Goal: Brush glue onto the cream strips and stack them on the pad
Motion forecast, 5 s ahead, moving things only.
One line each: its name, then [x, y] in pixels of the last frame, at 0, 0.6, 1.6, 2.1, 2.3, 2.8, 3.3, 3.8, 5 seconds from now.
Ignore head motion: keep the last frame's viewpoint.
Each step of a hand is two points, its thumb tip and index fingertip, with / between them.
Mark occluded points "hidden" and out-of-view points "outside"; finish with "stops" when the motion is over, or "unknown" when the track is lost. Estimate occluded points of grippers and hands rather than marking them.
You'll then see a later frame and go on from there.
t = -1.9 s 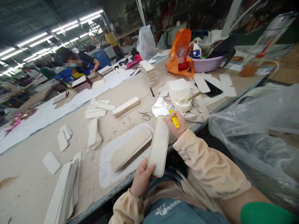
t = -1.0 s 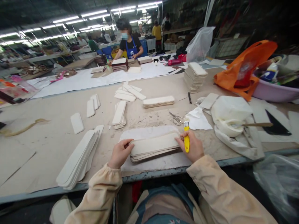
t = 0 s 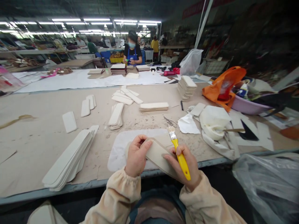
yellow-handled glue brush: [180, 157] [189, 178] [197, 179] [196, 174] [196, 175] [193, 178] [193, 177] [199, 175] [208, 173]
layered cream strip: [160, 157] [171, 174] [179, 181] [169, 167] [173, 170] [170, 168] [170, 168] [161, 157] [164, 160]
left hand: [152, 142]/[148, 141] [168, 157]/[165, 151] [172, 159]/[168, 153] [161, 151]/[158, 144] [176, 166]/[171, 153] [177, 165]/[172, 152] [177, 165]/[172, 152] [164, 153]/[159, 145] [148, 147]/[144, 139]
right hand: [167, 156]/[178, 157] [179, 172]/[186, 178] [182, 176]/[192, 176] [183, 176]/[192, 173] [183, 176]/[191, 174] [181, 177]/[190, 177] [181, 176]/[189, 177] [186, 174]/[195, 172] [193, 170]/[204, 170]

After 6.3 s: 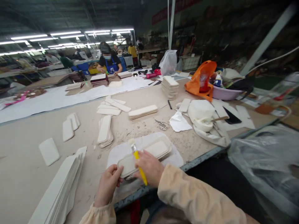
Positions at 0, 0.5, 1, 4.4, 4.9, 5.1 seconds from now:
yellow-handled glue brush: [139, 164] [165, 151] [195, 125] [227, 117] [203, 130] [191, 135]
layered cream strip: [146, 155] [143, 156] [130, 123] hidden outside outside
left hand: [125, 166]/[121, 173] [127, 166]/[122, 172] [121, 120]/[114, 121] unknown
right hand: [134, 175]/[137, 167] [159, 161]/[162, 153] [187, 125]/[190, 124] [222, 113]/[216, 120] unknown

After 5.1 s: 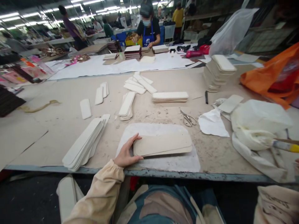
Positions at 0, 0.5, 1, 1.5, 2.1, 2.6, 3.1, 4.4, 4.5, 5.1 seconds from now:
yellow-handled glue brush: [230, 147] [174, 148] [153, 145] [182, 141] [187, 144] [156, 148] [176, 150] [165, 148] [158, 148] [156, 147]

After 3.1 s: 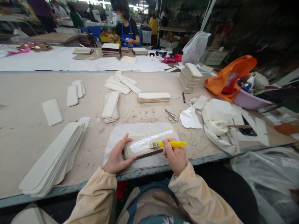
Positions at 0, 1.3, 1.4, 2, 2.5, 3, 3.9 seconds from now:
yellow-handled glue brush: [168, 144] [159, 144] [152, 145] [150, 145] [162, 142] [187, 139] [196, 141]
right hand: [165, 141]/[163, 145] [157, 140]/[156, 144] [149, 142]/[148, 146] [147, 143]/[146, 145] [158, 139]/[157, 142] [183, 136]/[180, 138] [193, 137]/[190, 139]

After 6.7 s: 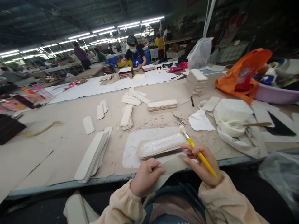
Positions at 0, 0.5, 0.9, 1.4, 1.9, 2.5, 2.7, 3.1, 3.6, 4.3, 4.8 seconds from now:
yellow-handled glue brush: [198, 153] [195, 142] [193, 135] [190, 135] [187, 136] [188, 137] [189, 137] [201, 128] [212, 121] [217, 121] [214, 121]
beige backing strip: [163, 145] [163, 145] hidden hidden hidden hidden hidden [167, 141] [192, 151] [206, 148] [203, 150]
cream strip: [168, 169] [163, 155] [161, 142] [161, 143] [161, 143] [162, 143] [162, 143] [168, 139] [195, 151] [208, 148] [204, 150]
left hand: [164, 169]/[162, 174] [148, 163]/[149, 159] [144, 147]/[140, 143] [145, 148]/[141, 144] [144, 148]/[142, 145] [145, 147]/[142, 145] [145, 147]/[143, 144] [157, 144]/[155, 134] [189, 151]/[185, 149] [205, 169]/[203, 164] [203, 173]/[201, 165]

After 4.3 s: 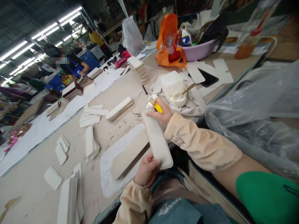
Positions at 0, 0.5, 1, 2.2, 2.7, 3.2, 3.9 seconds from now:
yellow-handled glue brush: [156, 106] [155, 107] [156, 107] hidden hidden [154, 117] [143, 143]
beige backing strip: [157, 138] [156, 141] [156, 143] [108, 185] outside outside outside
cream strip: [157, 138] [157, 141] [156, 143] [108, 185] outside outside outside
left hand: [162, 159]/[164, 151] [162, 163]/[163, 153] [160, 164]/[161, 153] [106, 188]/[109, 178] outside unknown

